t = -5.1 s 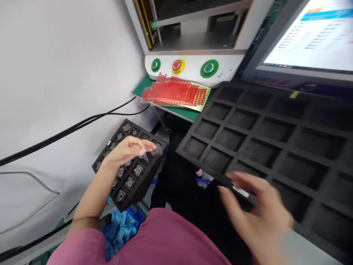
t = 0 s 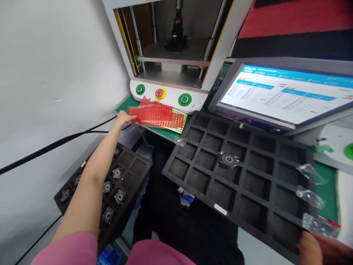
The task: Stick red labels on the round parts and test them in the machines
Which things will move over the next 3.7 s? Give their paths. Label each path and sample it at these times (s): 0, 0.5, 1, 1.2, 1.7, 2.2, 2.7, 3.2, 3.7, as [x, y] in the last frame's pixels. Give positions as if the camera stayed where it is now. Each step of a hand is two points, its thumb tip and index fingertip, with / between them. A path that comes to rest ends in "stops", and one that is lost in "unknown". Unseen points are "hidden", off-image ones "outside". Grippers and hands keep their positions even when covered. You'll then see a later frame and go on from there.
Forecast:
sheet of red labels: [152, 113] [155, 113] [202, 120] [273, 182] [284, 198] [215, 208] [202, 219] [219, 224] [214, 214]
left hand: [134, 110]/[132, 112] [131, 103]/[131, 106] [155, 117]/[147, 118] [193, 159]/[181, 161] [215, 192]/[239, 190] [249, 189]/[248, 193] [245, 216]/[247, 223] [230, 208]/[227, 223] [237, 201]/[230, 214]

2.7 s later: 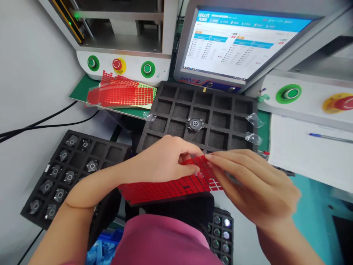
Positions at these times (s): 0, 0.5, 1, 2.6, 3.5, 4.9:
sheet of red labels: [174, 184] [187, 182] [179, 176] [125, 93] stops
round black watch case: [195, 124] [195, 124] [195, 124] [195, 124] [201, 120] [205, 162]
left hand: [201, 169]/[204, 174] [191, 167]/[189, 180] [196, 159]/[192, 172] [161, 39]/[153, 50] [196, 120]/[193, 117] [214, 164]/[205, 160]
right hand: [211, 165]/[205, 160] [206, 165]/[200, 166] [213, 160]/[204, 164] [338, 211]/[303, 200] [308, 222]/[292, 219] [222, 184]/[221, 193]

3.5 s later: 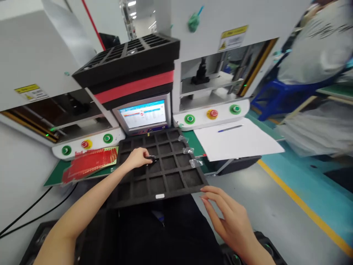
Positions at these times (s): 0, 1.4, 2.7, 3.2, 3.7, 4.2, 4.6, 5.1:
round black watch case: [151, 159] [138, 188] [149, 188] [149, 187] [147, 184] [146, 189] [148, 191] [150, 190]
small red label: hidden [143, 198] [139, 193] [139, 191] [141, 189] [143, 191] [141, 190] hidden
left hand: [151, 159]/[147, 159] [148, 187]/[150, 188] [156, 203]/[157, 181] [155, 200]/[155, 183] [152, 199]/[154, 183] [155, 197]/[158, 190] [156, 198]/[159, 194] [155, 199]/[160, 188]
right hand: [207, 197]/[203, 200] [152, 198]/[155, 205] [153, 199]/[156, 204] [152, 197]/[156, 202] [147, 194]/[165, 194] [151, 193]/[155, 178] [155, 194]/[150, 190] [156, 191]/[155, 192]

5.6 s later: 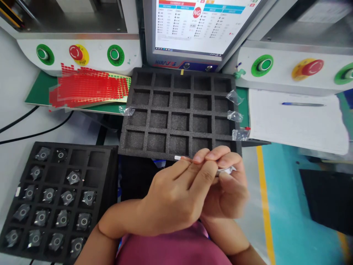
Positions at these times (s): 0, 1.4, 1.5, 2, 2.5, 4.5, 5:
round black watch case: [224, 171] [215, 171] [219, 165] [172, 98] [174, 101] stops
round black watch case: [61, 155] [61, 155] [61, 155] [61, 155] [61, 155] [61, 155] [61, 165]
right hand: [217, 165]/[220, 174] [238, 182]/[219, 168] [238, 179]/[226, 166] [238, 164]/[235, 161] [220, 156]/[218, 159] unknown

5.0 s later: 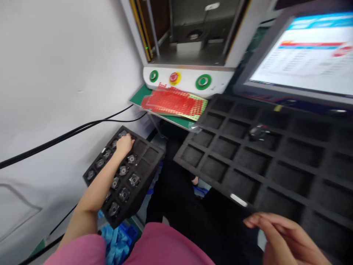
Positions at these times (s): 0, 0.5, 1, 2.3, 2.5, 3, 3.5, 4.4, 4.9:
sheet of red labels: [170, 102] [170, 102] [170, 102] [171, 103] [172, 104] [171, 104] [173, 109] [172, 108] [172, 97]
round black watch case: [131, 141] [135, 131] [229, 147] stops
left hand: [135, 138]/[132, 137] [144, 130]/[138, 134] [230, 150]/[229, 147] [184, 104]/[190, 96] [185, 105]/[188, 98] [187, 99]/[189, 92] [189, 95]/[191, 95] [188, 92]/[191, 93] [196, 96]/[203, 91]
right hand: [257, 214]/[258, 217] outside outside [201, 101]/[198, 101] [197, 100]/[196, 100] [192, 96]/[192, 97] [193, 92]/[191, 91] [192, 90]/[191, 92] [262, 101]/[260, 103]

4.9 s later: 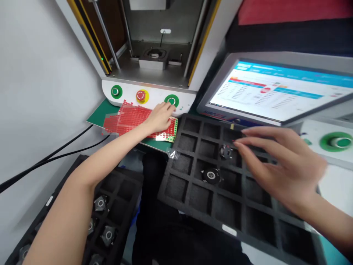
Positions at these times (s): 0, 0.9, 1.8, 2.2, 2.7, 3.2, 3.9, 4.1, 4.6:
round black watch case: [211, 175] [212, 168] outside outside outside outside outside outside outside
small red label: hidden [325, 254] outside outside outside outside outside outside outside
left hand: [167, 119]/[173, 113] [217, 178]/[211, 172] outside outside/[304, 251] outside/[301, 234] outside/[308, 240] outside/[322, 255] outside/[330, 256] outside/[325, 248]
right hand: [237, 140]/[237, 143] [329, 261]/outside outside outside outside outside outside outside outside

